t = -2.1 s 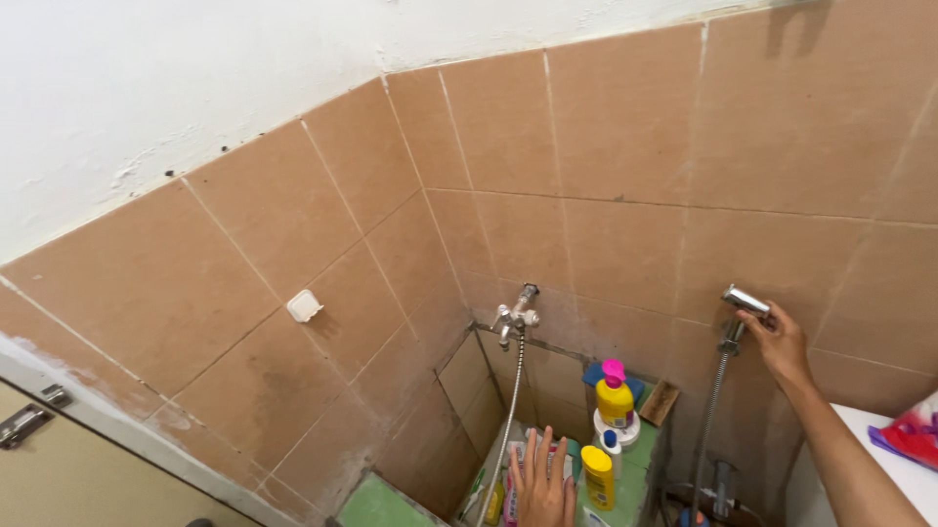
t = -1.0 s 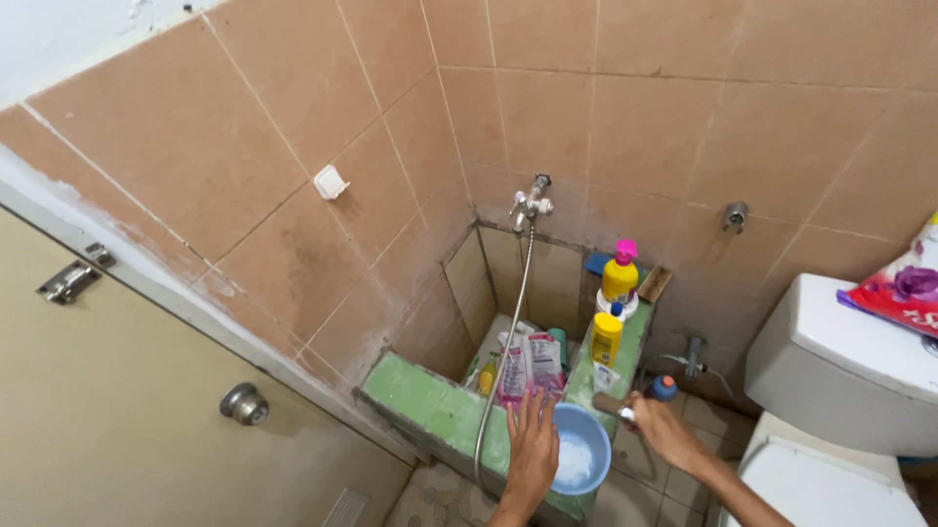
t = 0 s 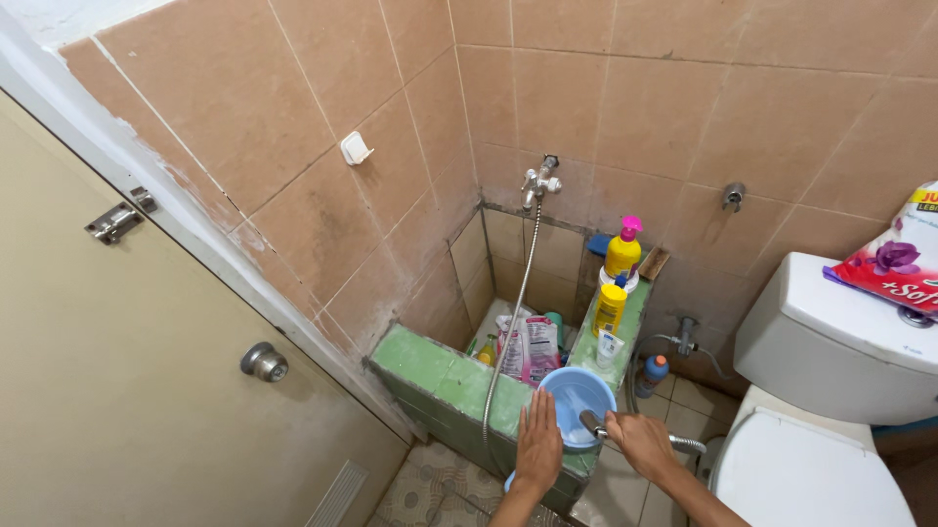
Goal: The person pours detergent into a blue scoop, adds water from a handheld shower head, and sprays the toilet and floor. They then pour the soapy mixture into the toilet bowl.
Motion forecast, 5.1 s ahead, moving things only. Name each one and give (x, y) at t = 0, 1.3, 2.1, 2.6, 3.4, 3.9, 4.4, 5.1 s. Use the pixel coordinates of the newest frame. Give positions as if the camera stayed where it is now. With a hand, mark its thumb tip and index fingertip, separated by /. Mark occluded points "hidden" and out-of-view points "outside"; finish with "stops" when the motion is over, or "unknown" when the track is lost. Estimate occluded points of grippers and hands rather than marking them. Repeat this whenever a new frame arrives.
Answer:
chrome handheld sprayer: (598, 426) (607, 435) (608, 432) (607, 433) (606, 434) (609, 446) (631, 482) outside
left hand: (556, 427)/(548, 390) (557, 431)/(547, 394) (556, 429)/(548, 392) (556, 429)/(547, 392) (557, 431)/(548, 392) (556, 426)/(548, 388) (596, 453)/(591, 411) outside/(639, 509)
right hand: (604, 412)/(612, 436) (610, 416)/(632, 449) (611, 416)/(635, 442) (611, 418)/(637, 436) (611, 415)/(635, 445) (621, 430)/(630, 461) (642, 472)/(644, 480) outside

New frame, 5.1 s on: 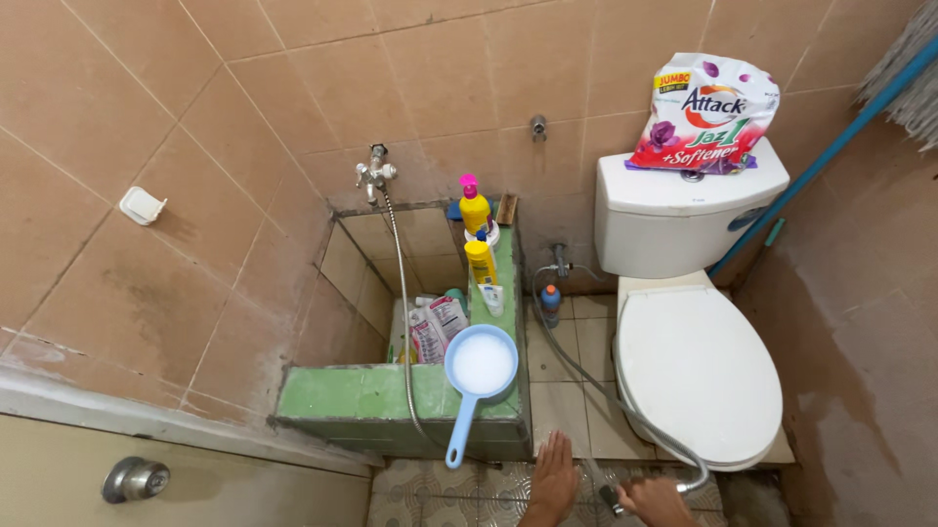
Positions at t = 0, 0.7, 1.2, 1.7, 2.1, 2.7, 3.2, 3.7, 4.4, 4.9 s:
chrome handheld sprayer: (616, 502) outside outside (624, 499) (611, 498) (648, 471) (650, 457) (672, 445) outside outside
left hand: (585, 461)/(569, 424) (593, 503)/(577, 461) (587, 496)/(572, 454) (576, 467)/(565, 428) (573, 464)/(565, 426) (591, 455)/(585, 417) (594, 450)/(591, 412) (599, 446)/(597, 407) (625, 467)/(628, 428) (637, 474)/(640, 435)
right hand: (618, 489)/(622, 490) outside/(655, 526) outside (634, 485)/(637, 490) (621, 482)/(622, 493) (660, 465)/(661, 482) (668, 454)/(668, 450) (700, 450)/(684, 447) outside outside

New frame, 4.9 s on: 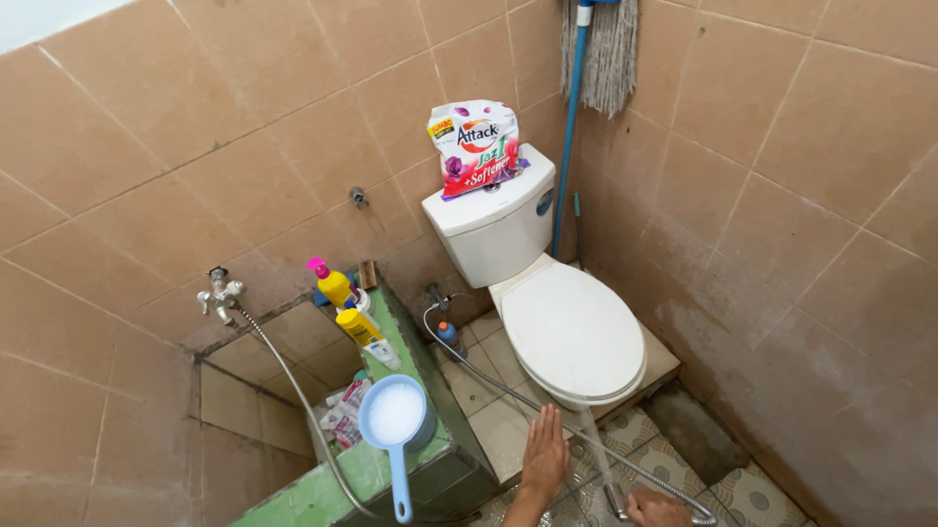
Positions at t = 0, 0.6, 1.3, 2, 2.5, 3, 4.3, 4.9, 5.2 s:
chrome handheld sprayer: (619, 505) (666, 431) (688, 319) (689, 281) (706, 318) (703, 384) (589, 452) (563, 468) (544, 488)
left hand: (568, 438)/(556, 404) (590, 431)/(580, 397) (595, 379)/(586, 346) (609, 362)/(598, 330) (602, 372)/(591, 340) (579, 402)/(570, 371) (522, 477)/(510, 443) (518, 506)/(496, 480) outside/(471, 517)
right hand: (624, 492)/(633, 497) (679, 420)/(677, 444) (713, 310)/(699, 337) (712, 269)/(701, 300) (724, 306)/(713, 332) (724, 374)/(711, 399) (593, 433)/(610, 458) (551, 453)/(579, 464) (535, 476)/(555, 477)

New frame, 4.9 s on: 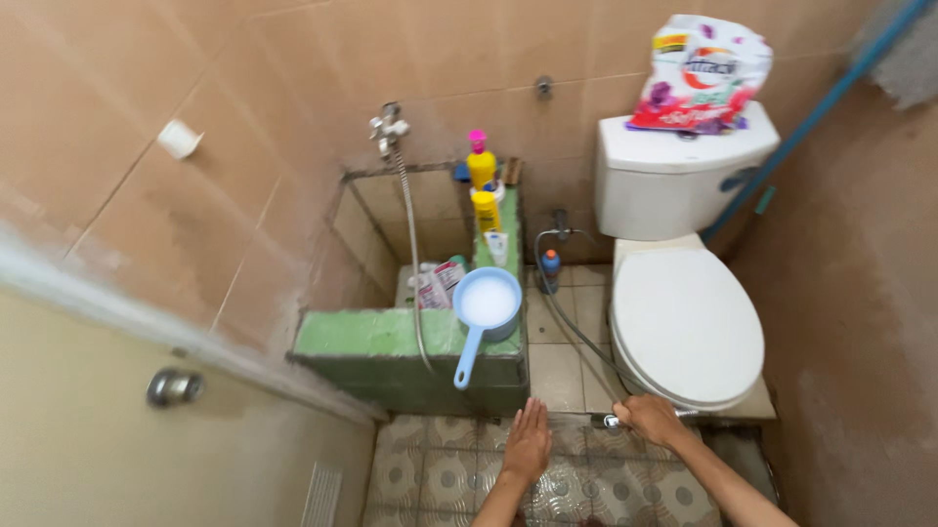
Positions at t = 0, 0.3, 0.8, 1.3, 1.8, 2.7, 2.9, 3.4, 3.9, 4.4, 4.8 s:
chrome handheld sprayer: (611, 420) (584, 425) (515, 414) (473, 388) (457, 387) (425, 401) (428, 411) (433, 395) (481, 366) (507, 354) (487, 373)
left hand: (553, 426)/(543, 396) (528, 439)/(508, 412) (445, 466)/(423, 447) (388, 490)/(361, 481) outside outside outside outside outside outside outside
right hand: (607, 401)/(628, 425) (582, 411)/(599, 423) (516, 394)/(535, 414) (475, 371)/(491, 398) (454, 372)/(472, 393) (413, 383)/(445, 400) (415, 393)/(447, 411) (425, 379)/(445, 394) (474, 351)/(500, 365) (497, 339)/(521, 354) (482, 359)/(500, 373)

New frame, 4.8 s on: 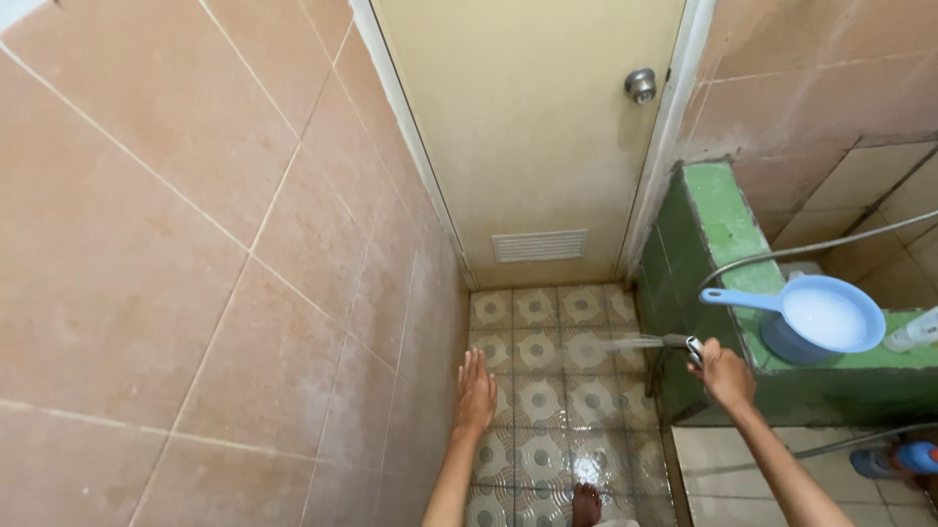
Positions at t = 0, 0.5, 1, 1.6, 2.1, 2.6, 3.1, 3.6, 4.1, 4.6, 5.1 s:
chrome handheld sprayer: (689, 347) (679, 342) (693, 369) (674, 394) (681, 429) (666, 455) (591, 492) outside outside outside outside
left hand: (493, 370)/(479, 344) (522, 334)/(511, 308) (569, 303)/(569, 278) (604, 295)/(620, 275) (627, 319)/(652, 307) (634, 365)/(666, 371) (628, 428)/(665, 450) (632, 462)/(663, 489) (621, 491)/outside (598, 511)/outside (610, 511)/outside
right hand: (704, 336)/(691, 364) (696, 331)/(690, 360) (706, 363)/(697, 389) (698, 395)/(668, 418) (706, 434)/(687, 451) (696, 464)/(651, 473) (607, 506)/(580, 515) outside outside outside outside

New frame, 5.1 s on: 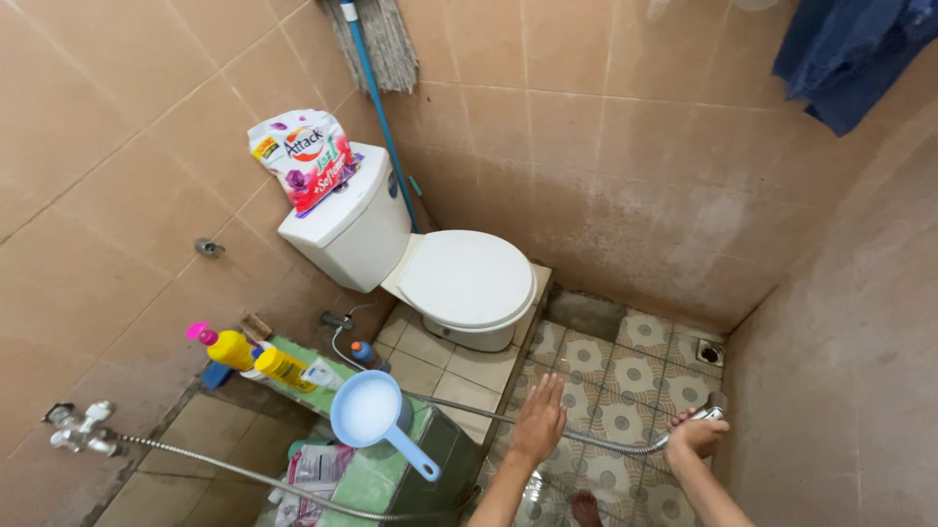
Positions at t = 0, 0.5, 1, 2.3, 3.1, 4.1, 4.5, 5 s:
chrome handheld sprayer: (709, 413) (605, 335) (451, 266) (191, 199) (201, 207) (191, 213) stops
blue plastic scoop: (368, 410) (368, 410) (368, 410) hidden hidden (375, 402) (377, 402) (410, 353)
left hand: (565, 407)/(559, 379) (508, 380)/(496, 351) (388, 358)/(366, 333) (262, 318)/(226, 308) (289, 351)/(257, 343) (357, 417)/(356, 401) (353, 415)/(354, 403) (390, 376)/(389, 370)
right hand: (728, 414)/(693, 404) (633, 324)/(590, 325) (445, 272)/(453, 263) (200, 213)/(188, 198) (210, 221)/(192, 202) (413, 426)/(427, 390) (416, 432)/(428, 451) (455, 381)/(476, 386)

